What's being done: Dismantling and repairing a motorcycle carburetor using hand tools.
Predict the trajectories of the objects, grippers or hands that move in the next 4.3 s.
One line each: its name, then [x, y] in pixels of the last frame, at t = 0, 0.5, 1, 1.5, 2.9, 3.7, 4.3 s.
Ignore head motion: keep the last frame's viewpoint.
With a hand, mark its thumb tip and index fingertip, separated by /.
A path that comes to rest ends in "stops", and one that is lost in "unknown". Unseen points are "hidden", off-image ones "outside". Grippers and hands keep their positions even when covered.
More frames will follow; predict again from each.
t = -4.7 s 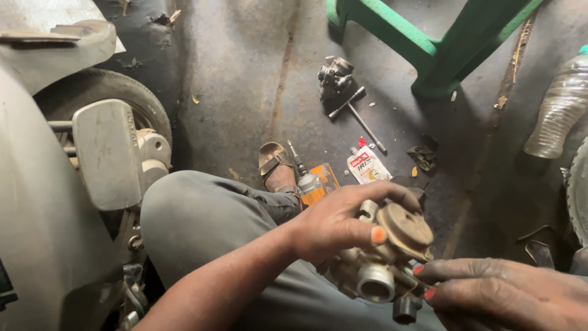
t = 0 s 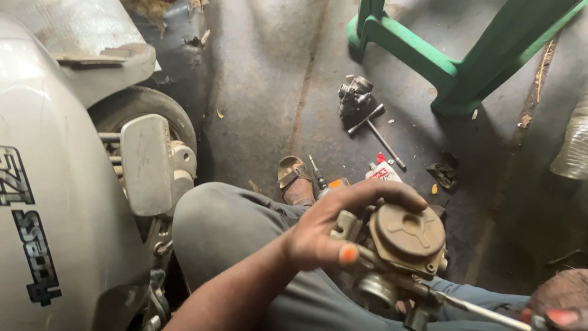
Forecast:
dusty metal carburetor with round brown cap: [397, 255] [392, 256] [404, 260] [397, 261] [393, 267] [397, 256] [380, 270]
flathead screwdriver with dark handle: hidden hidden [513, 296] [495, 288] [483, 315] [503, 306] [507, 281]
left hand: [352, 257]/[408, 211] [354, 288]/[401, 200] [362, 291]/[410, 209] [357, 282]/[404, 207] [349, 289]/[395, 206] [363, 269]/[392, 198] [313, 250]/[387, 205]

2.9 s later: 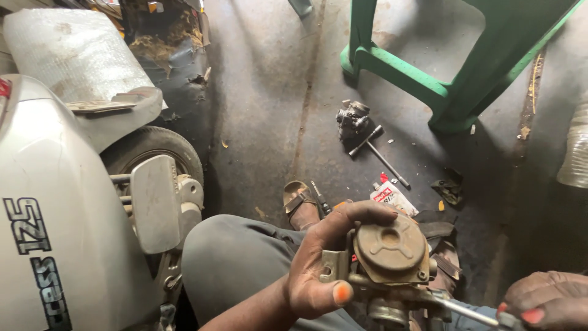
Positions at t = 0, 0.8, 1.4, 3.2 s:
flathead screwdriver with dark handle: [503, 324] [515, 310] [514, 284] hidden
left hand: [343, 294]/[389, 213] [357, 274]/[389, 205] [310, 259]/[382, 213] [348, 268]/[378, 240]
right hand: outside [501, 316]/[496, 288] [542, 293]/[521, 259] unknown

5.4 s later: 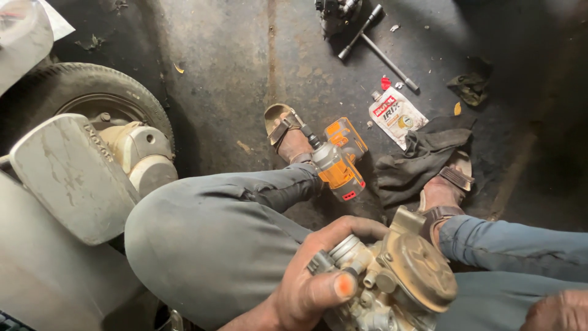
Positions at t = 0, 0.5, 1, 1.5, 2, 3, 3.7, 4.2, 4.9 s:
dusty metal carburetor with round brown cap: [390, 280] [388, 272] [392, 261] [396, 266] [389, 266] [395, 268] [393, 267] [377, 264] [371, 266]
flathead screwdriver with dark handle: hidden hidden [446, 308] [440, 316] outside [514, 313] hidden hidden [477, 321]
left hand: [341, 282]/[386, 239] [344, 289]/[378, 223] [344, 280]/[376, 210] [359, 283]/[383, 213] [372, 299]/[382, 221] [380, 302]/[384, 222] [341, 287]/[381, 225] [341, 290]/[372, 223] [354, 294]/[367, 221]

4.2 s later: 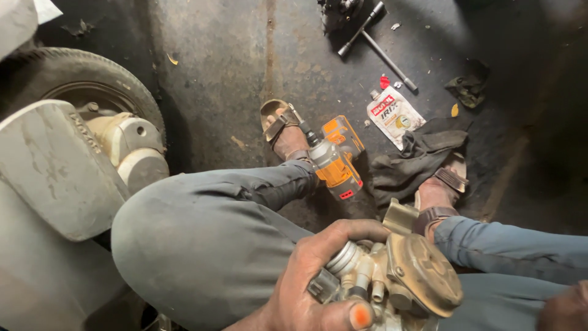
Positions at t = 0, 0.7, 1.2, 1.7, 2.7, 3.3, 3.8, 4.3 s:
dusty metal carburetor with round brown cap: [392, 280] [389, 283] [393, 291] [391, 278] [389, 283] [384, 280] [388, 275] [375, 266]
flathead screwdriver with dark handle: hidden [474, 329] outside [449, 325] [476, 324] [464, 329] [462, 329] [422, 322]
left hand: [364, 310]/[383, 235] [379, 315]/[379, 234] [401, 328]/[385, 235] [395, 313]/[381, 225] [390, 320]/[381, 229] [381, 318]/[376, 228] [369, 299]/[383, 227] [327, 268]/[370, 217]

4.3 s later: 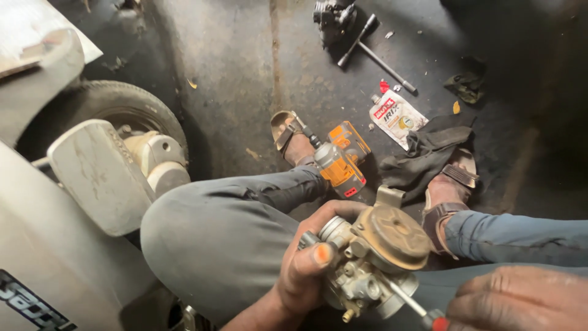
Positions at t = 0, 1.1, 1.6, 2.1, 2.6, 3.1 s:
dusty metal carburetor with round brown cap: [372, 256] [380, 262] [375, 266] [359, 253] [369, 261] [382, 266]
flathead screwdriver with dark handle: [432, 318] hidden hidden hidden [436, 303] [443, 307]
left hand: [325, 252]/[373, 216] [320, 255]/[373, 217] [315, 264]/[365, 217] [304, 267]/[343, 206] [314, 276]/[350, 213] [343, 303]/[357, 216]

